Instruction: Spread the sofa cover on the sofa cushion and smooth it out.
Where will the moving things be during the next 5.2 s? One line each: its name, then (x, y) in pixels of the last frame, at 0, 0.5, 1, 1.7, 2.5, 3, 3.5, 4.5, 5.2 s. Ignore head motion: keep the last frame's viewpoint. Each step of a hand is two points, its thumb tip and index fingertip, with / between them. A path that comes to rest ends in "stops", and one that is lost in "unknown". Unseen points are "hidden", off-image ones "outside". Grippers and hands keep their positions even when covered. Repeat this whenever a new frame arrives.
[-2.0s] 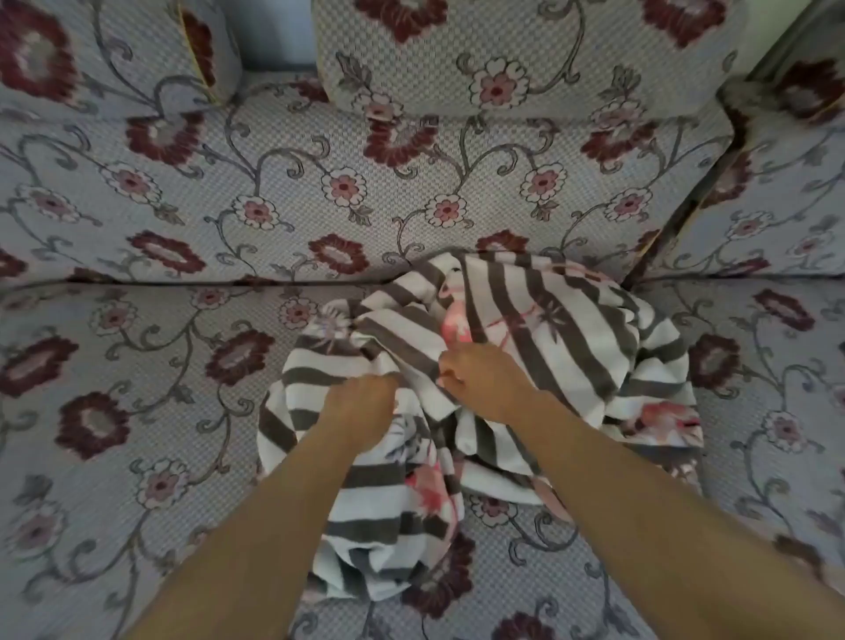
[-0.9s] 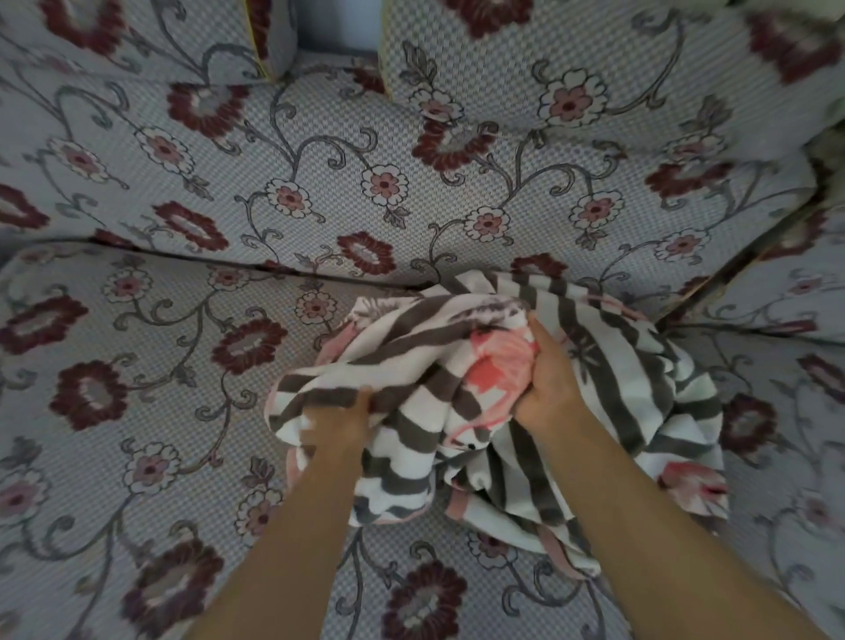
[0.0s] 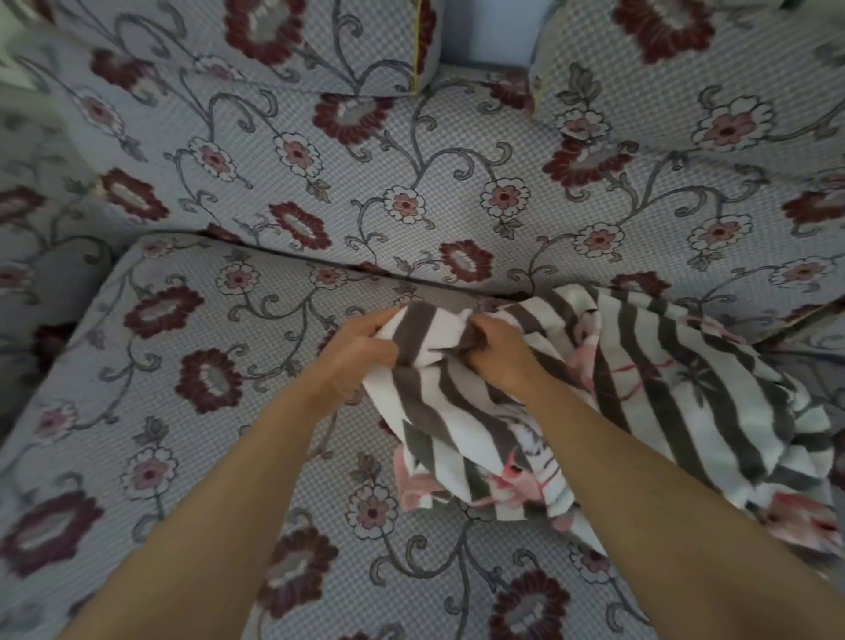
striped flamingo sofa cover: (594, 402) (309, 321) (346, 357) (370, 361) (322, 376) (272, 400) (284, 402) (262, 395) (149, 459)
left hand: (401, 363)/(424, 335) (55, 287)/(17, 273) (195, 430)/(212, 429) (267, 411)/(205, 416) (131, 416)/(136, 418) (70, 503)/(90, 482) (155, 459)/(177, 451) outside outside
right hand: (463, 349)/(461, 333) (195, 303)/(193, 259) (289, 445)/(263, 400) (274, 362)/(268, 370) (263, 380)/(266, 373) (218, 529)/(216, 487) (228, 465)/(223, 450) (227, 449)/(241, 404) (8, 526)/outside

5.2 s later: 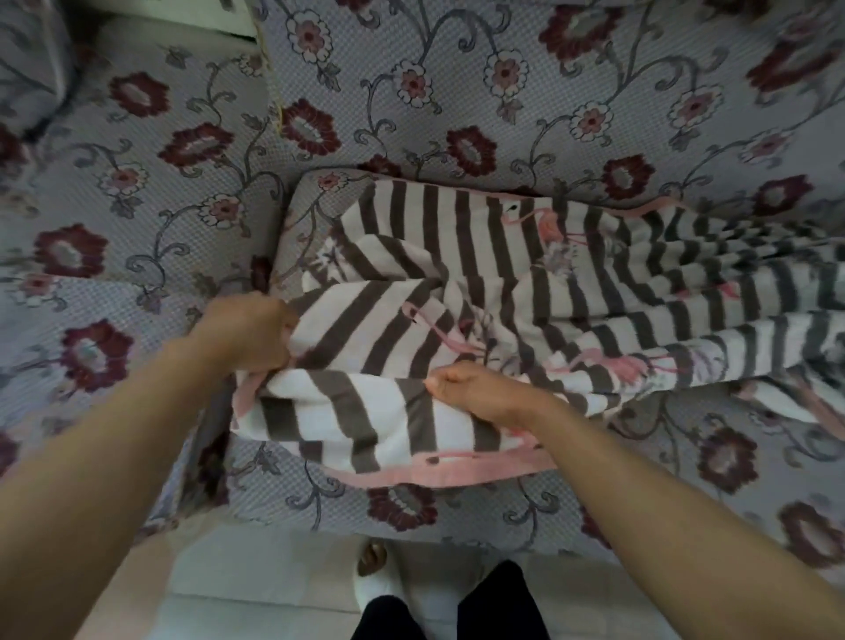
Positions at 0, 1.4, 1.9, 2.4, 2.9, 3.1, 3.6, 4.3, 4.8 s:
striped flamingo sofa cover: (541, 317) (484, 302) (511, 312) (521, 316) (512, 374) (504, 376) (506, 365) (492, 377) (507, 346)
left hand: (296, 347)/(286, 337) (336, 200)/(324, 198) (299, 263)/(301, 238) (249, 210)/(251, 198) (322, 437)/(296, 436) (321, 364)/(304, 374) (299, 355)/(283, 334) (290, 364)/(284, 354) (276, 282)/(282, 274)
right hand: (425, 379)/(431, 403) (475, 268)/(473, 262) (490, 290)/(501, 291) (549, 205)/(545, 206) (528, 401)/(515, 404) (499, 387)/(499, 390) (495, 418)/(474, 392) (492, 357)/(485, 352) (512, 245)/(510, 248)

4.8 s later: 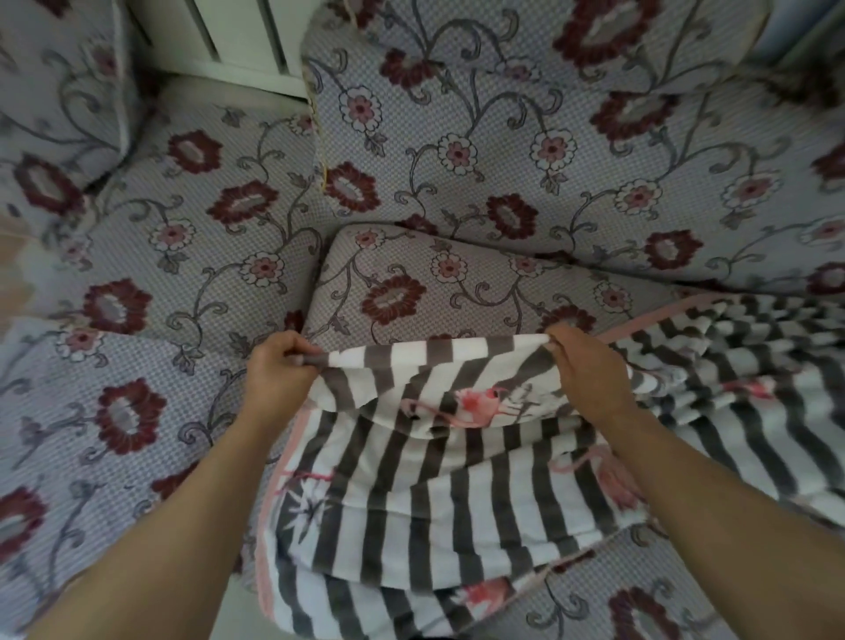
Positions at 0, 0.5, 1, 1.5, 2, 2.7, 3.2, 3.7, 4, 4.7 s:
striped flamingo sofa cover: (548, 455) (562, 414) (553, 401) (484, 351) (443, 320) (460, 334) (497, 369) (493, 413) (514, 395) (535, 367)
left hand: (312, 364)/(320, 360) (299, 320)/(321, 288) (272, 300)/(291, 296) (311, 236)/(318, 233) (324, 211)/(318, 210) (336, 267)/(330, 256) (320, 390)/(311, 374) (344, 433)/(343, 437) (347, 368)/(358, 371) (345, 317)/(348, 311)
right hand: (556, 341)/(553, 341) (571, 274)/(571, 272) (530, 331)/(536, 341) (514, 263)/(518, 268) (501, 230)/(506, 237) (454, 267)/(460, 256) (401, 364)/(391, 355) (356, 473)/(356, 436) (425, 373)/(424, 352) (480, 336)/(478, 324)

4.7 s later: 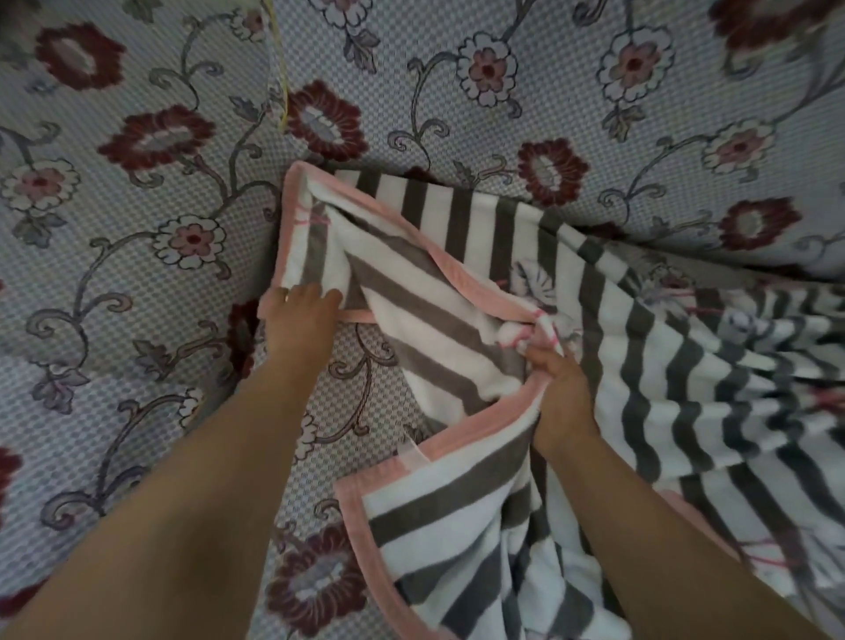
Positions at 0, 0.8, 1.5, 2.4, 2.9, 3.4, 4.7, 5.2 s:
striped flamingo sofa cover: (601, 396) (592, 464) (445, 509) (518, 450) (525, 472) (499, 485) (354, 421) (362, 422)
left hand: (317, 314)/(322, 304) (351, 477)/(392, 479) outside outside outside outside (159, 567)/(184, 497) (216, 483)/(203, 427)
right hand: (518, 349)/(514, 330) (390, 403)/(367, 357) outside (437, 628)/(415, 598) outside outside (267, 294)/(261, 292) (262, 296)/(248, 278)

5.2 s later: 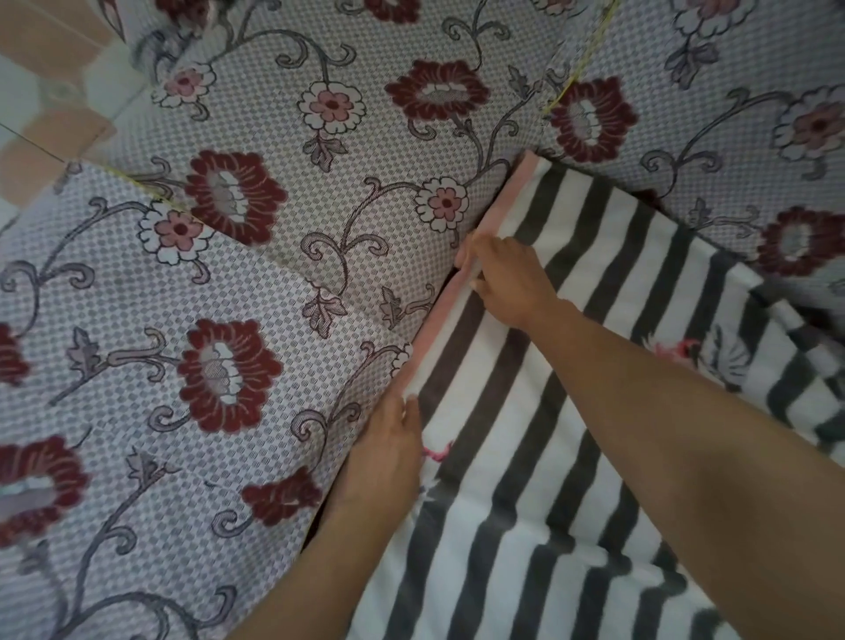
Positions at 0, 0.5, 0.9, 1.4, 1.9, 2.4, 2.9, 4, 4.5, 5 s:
striped flamingo sofa cover: (568, 435) (587, 412) (571, 383) (575, 363) (587, 413) (662, 518) (593, 532) (612, 550) (723, 564) (709, 575)
left hand: (410, 440)/(407, 384) (475, 382)/(460, 325) (499, 346)/(476, 272) (487, 339)/(467, 267) (476, 358)/(461, 301) (377, 563)/(383, 493) (313, 624)/(300, 580) (363, 634)/(378, 567) outside outside
right hand: (481, 276)/(472, 253) (506, 233)/(508, 202) (486, 232)/(497, 191) (486, 206)/(500, 178) (483, 272)/(474, 235) (477, 511)/(450, 468) (377, 557)/(374, 528) (438, 572)/(419, 537) outside outside

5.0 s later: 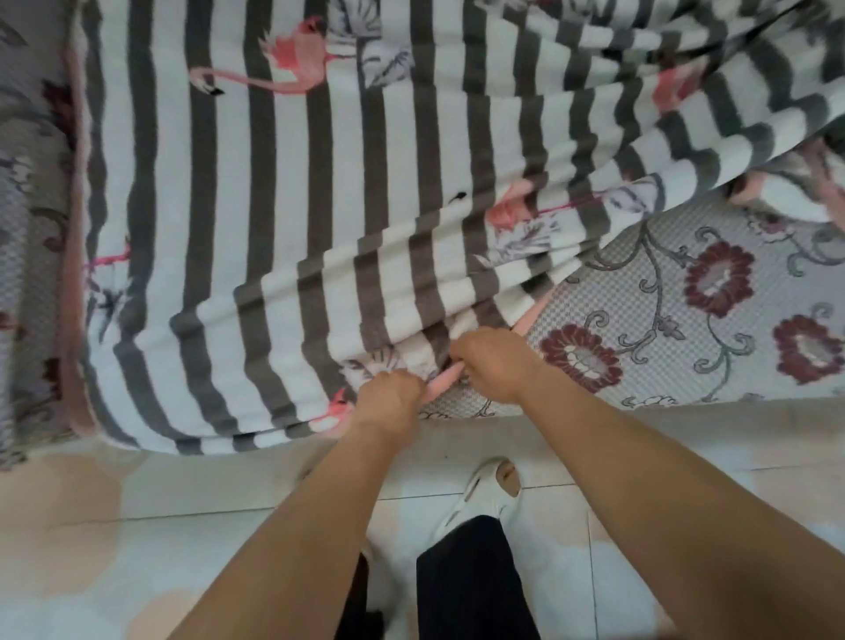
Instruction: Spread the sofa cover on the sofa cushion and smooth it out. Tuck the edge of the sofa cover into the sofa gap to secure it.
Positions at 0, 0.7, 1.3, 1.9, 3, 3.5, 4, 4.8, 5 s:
striped flamingo sofa cover: (396, 198) (435, 223) (583, 130) (716, 71) outside outside outside outside outside
left hand: (401, 402)/(414, 385) (434, 440)/(446, 422) (660, 226)/(665, 233) outside outside outside outside outside outside
right hand: (468, 369)/(453, 362) (495, 433)/(470, 413) (754, 244)/(719, 246) outside outside outside outside outside outside

